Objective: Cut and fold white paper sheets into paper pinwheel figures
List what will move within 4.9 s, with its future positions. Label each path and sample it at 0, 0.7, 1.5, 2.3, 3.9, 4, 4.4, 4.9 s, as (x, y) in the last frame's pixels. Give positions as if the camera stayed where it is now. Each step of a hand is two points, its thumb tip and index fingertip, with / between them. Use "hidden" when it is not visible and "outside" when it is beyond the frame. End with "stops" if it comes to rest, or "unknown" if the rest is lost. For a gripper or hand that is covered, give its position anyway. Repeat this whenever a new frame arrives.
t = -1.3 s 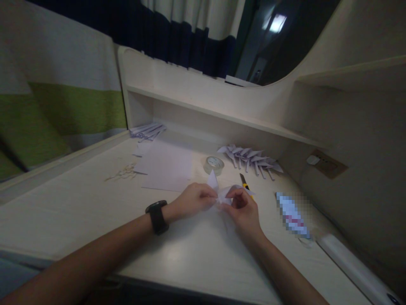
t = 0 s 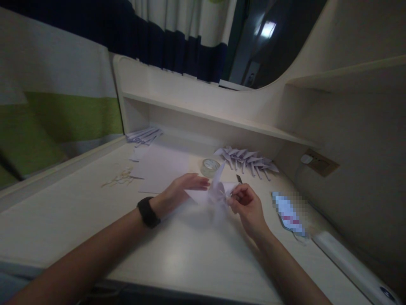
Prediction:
white paper pinwheel: (216, 193) (216, 196) (217, 198) (220, 201) (210, 199) (209, 195) (209, 193) (216, 198)
left hand: (198, 175)/(208, 182) (202, 181)/(215, 190) (203, 190)/(217, 192) (209, 196)/(224, 200) unknown
right hand: (228, 198)/(235, 195) (229, 203)/(224, 200) (229, 203)/(222, 201) (228, 200)/(226, 199) (225, 205)/(222, 201) (227, 202)/(223, 196) (221, 199)/(214, 195) (221, 194)/(217, 197)

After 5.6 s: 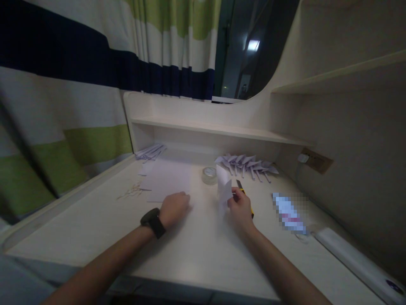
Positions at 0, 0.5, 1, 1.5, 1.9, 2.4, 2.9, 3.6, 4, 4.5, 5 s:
rolled white paper stick: hidden (194, 193) (211, 191) (210, 192) (210, 192) (211, 197) hidden hidden hidden hidden (208, 218)
left hand: (190, 207)/(186, 208) (200, 195)/(199, 196) (213, 195)/(217, 190) (214, 196)/(218, 190) (214, 195)/(218, 190) (212, 197)/(218, 189) (213, 198)/(216, 192) (213, 200)/(215, 190) (212, 201)/(215, 196) (217, 206)/(220, 205) (214, 198)/(218, 195)
right hand: (228, 195)/(225, 192) (228, 194)/(225, 193) (228, 197)/(225, 195) (226, 198)/(224, 196) (226, 198)/(223, 196) (226, 197)/(224, 198) (226, 199)/(225, 200) (223, 198)/(222, 198) (219, 204)/(218, 205) (232, 188)/(232, 192) (224, 193)/(223, 195)

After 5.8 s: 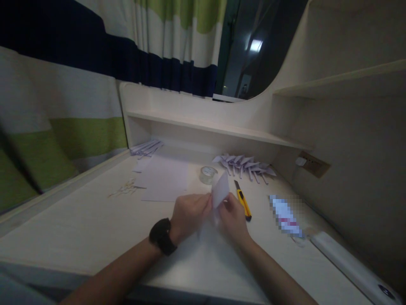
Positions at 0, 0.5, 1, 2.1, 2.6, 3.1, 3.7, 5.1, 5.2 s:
white paper pinwheel: (217, 197) (216, 197) (221, 195) (215, 178) (214, 176) (213, 176) (216, 175) (202, 167) (202, 167)
rolled white paper stick: (200, 227) hidden hidden (202, 203) (201, 202) (204, 200) stops
left hand: (210, 201)/(209, 205) (209, 203)/(210, 202) (212, 206)/(219, 199) (207, 193)/(207, 204) (207, 196)/(210, 198) (207, 196)/(212, 194) (210, 200)/(214, 196) (205, 195)/(207, 188) (205, 195)/(207, 189)
right hand: (219, 201)/(218, 203) (219, 202)/(218, 204) (227, 192)/(226, 193) (236, 189)/(233, 189) (226, 194)/(224, 197) (228, 192)/(225, 184) (227, 190)/(224, 181) (205, 208)/(205, 210) (206, 208)/(205, 210)

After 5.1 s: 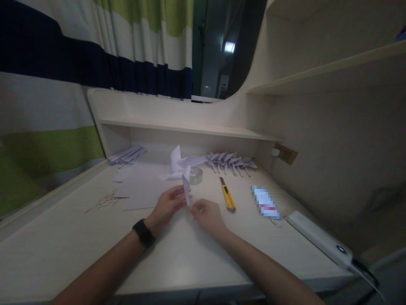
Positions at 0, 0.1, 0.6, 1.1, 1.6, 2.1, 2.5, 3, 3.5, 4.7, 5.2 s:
white paper pinwheel: (184, 169) (184, 168) (186, 168) (210, 158) (208, 158) stops
rolled white paper stick: (188, 200) (188, 199) (191, 198) (212, 172) (211, 166) (208, 169) stops
white paper sheet: (149, 186) (149, 186) (149, 186) (149, 186) (149, 186) (149, 186) (147, 187) (170, 220) (199, 220) (200, 210) (200, 206)
left hand: (188, 195)/(191, 188) (188, 195)/(190, 188) (193, 196)/(195, 191) (193, 200)/(193, 196) (194, 208)/(197, 203) (168, 209)/(174, 201) (154, 209)/(160, 206) (170, 194)/(172, 200) (179, 188)/(177, 199) (173, 194)/(172, 199) (176, 191)/(172, 196)
right hand: (191, 207)/(191, 210) (191, 207)/(191, 209) (192, 206)/(190, 208) (213, 179)/(212, 183) (211, 172)/(211, 175) (211, 169)/(210, 172) (198, 185)/(195, 185) (192, 206)/(193, 203) (206, 203)/(204, 210) (208, 200)/(205, 200) (210, 201)/(205, 198)

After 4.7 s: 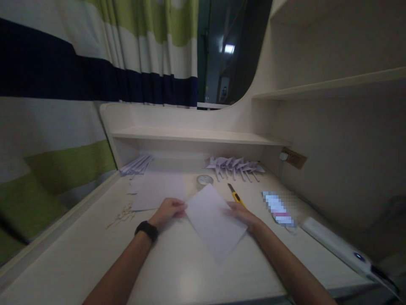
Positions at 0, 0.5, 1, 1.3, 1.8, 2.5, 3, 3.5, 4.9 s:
white paper sheet: (216, 219) (216, 216) (215, 206) (215, 205) (216, 213) (219, 214) (214, 215) (216, 236) (221, 221)
left hand: (188, 205)/(187, 209) (191, 202)/(187, 206) (181, 189)/(184, 192) (190, 192)/(190, 192) (191, 195)/(190, 197) (192, 197)/(192, 197) (192, 193)/(192, 201) (209, 207)/(205, 213) (214, 205)/(215, 197)
right hand: (223, 210)/(218, 208) (225, 211)/(218, 207) (225, 206)/(221, 202) (224, 204)/(221, 201) (227, 211)/(221, 206) (229, 206)/(221, 197) (221, 209)/(214, 201) (221, 206)/(214, 199) (219, 198)/(222, 190)

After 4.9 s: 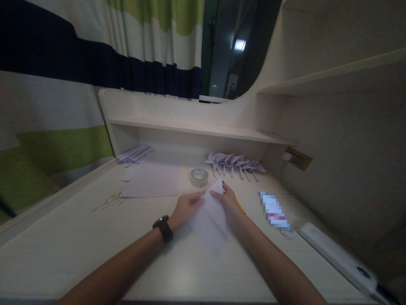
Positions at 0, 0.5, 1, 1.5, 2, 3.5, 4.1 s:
white paper sheet: (210, 217) (211, 218) (208, 220) (207, 219) (205, 182) (197, 185) (197, 185)
left hand: (204, 200)/(207, 192) (204, 200)/(207, 191) (206, 199)/(208, 193) (207, 195)/(210, 187) (207, 165)/(210, 162) (204, 165)/(212, 162) (203, 166)/(213, 163)
right hand: (211, 193)/(215, 185) (214, 189)/(215, 185) (212, 191)/(212, 189) (216, 185)/(215, 187) (217, 156)/(217, 158) stops

